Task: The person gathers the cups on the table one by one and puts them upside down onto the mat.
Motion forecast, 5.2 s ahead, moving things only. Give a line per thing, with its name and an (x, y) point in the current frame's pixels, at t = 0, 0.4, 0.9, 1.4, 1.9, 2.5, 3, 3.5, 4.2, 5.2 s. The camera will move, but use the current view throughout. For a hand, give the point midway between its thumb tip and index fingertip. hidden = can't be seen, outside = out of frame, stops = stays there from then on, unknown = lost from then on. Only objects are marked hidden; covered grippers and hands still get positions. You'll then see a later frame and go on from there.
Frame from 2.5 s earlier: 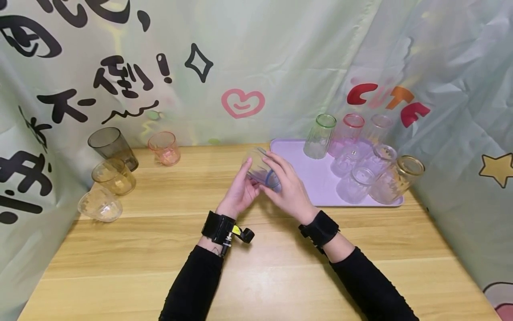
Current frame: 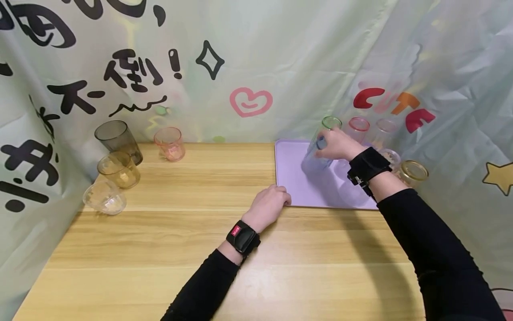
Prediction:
blue translucent cup: (317, 155) (321, 160) (323, 163) stops
short pink translucent cup: (170, 144) (170, 144) (170, 144) (170, 144) (170, 144) (170, 144) (170, 144) (169, 141) (169, 142) (199, 144)
left hand: (291, 204) (290, 203) (290, 203) (290, 201) (273, 175) (221, 141) (167, 138) (166, 141) (171, 142) (195, 142)
right hand: (322, 147) (325, 153) (327, 157) (326, 148) (312, 137) (284, 177) (283, 201) (285, 203) (286, 203) (283, 197)

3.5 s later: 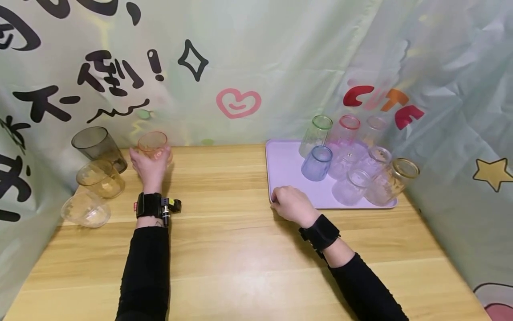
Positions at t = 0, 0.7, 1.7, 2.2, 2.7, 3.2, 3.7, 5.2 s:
short pink translucent cup: (154, 146) (154, 147) (186, 149) (209, 149) (239, 154) (255, 162) (264, 169) (320, 165)
left hand: (150, 146) (156, 147) (181, 147) (205, 146) (232, 147) (251, 156) (261, 158) (288, 205)
right hand: (277, 206) (278, 206) (275, 201) (270, 177) (272, 169) (269, 171) (270, 170) (327, 153)

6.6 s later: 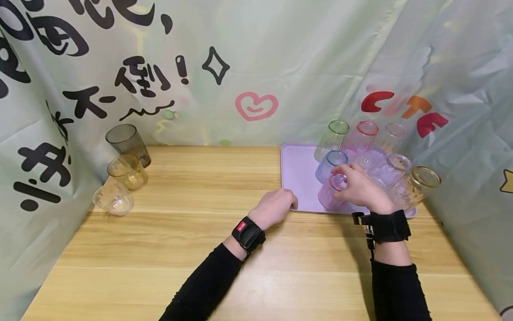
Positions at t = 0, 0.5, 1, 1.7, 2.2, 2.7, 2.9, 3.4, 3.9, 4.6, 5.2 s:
small clear cup: (114, 199) (114, 199) (114, 199) (114, 199) (114, 199) (114, 199) (114, 199) (113, 196) (113, 197) (121, 188) (157, 166)
left hand: (297, 208) (297, 208) (284, 185) (216, 150) (140, 163) (106, 187) (108, 192) (113, 194) (112, 196) (114, 184) (149, 159)
right hand: (339, 186) (340, 184) (330, 164) (291, 187) (288, 204) (289, 206) (289, 206) (289, 206) (289, 206) (289, 207) (287, 196)

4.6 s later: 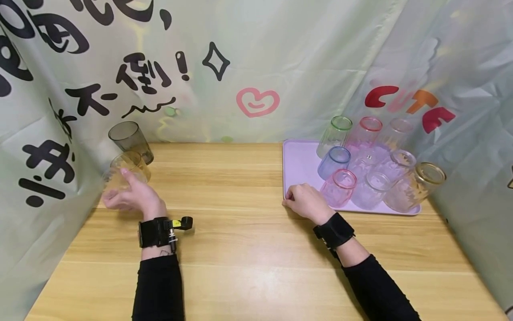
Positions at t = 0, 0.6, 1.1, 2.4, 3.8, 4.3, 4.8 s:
small clear cup: (122, 185) (157, 163) (194, 156) (271, 176) (301, 131) (298, 138) (300, 144)
left hand: (117, 181) (150, 156) (186, 151) (266, 168) (301, 206) stops
right hand: (290, 204) (288, 193) (285, 174) (275, 177) (305, 124) (301, 132) (304, 138)

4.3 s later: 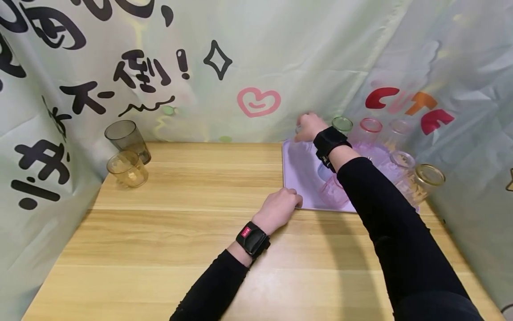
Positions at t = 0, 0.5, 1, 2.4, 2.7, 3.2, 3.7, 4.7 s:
left hand: (301, 207) (300, 207) (300, 207) (213, 137) (157, 136) (123, 155) (125, 164) (131, 159)
right hand: (302, 133) (305, 139) (305, 138) (300, 157) (294, 185) (290, 205) stops

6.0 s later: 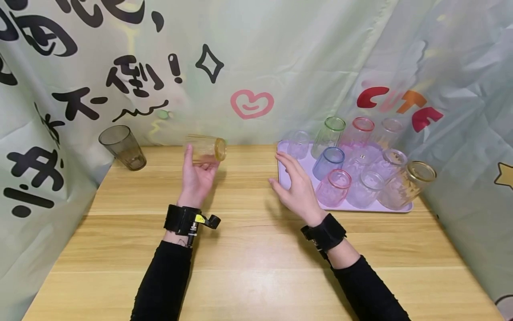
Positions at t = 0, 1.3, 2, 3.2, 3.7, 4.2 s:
short amber translucent cup: (205, 150) (265, 169) (281, 155) (295, 154) (297, 161) (298, 163)
left hand: (198, 147) (257, 161) (274, 168) (300, 205) (295, 207) (296, 206)
right hand: (277, 168) (270, 173) (288, 154) (299, 141) (301, 150) (301, 152)

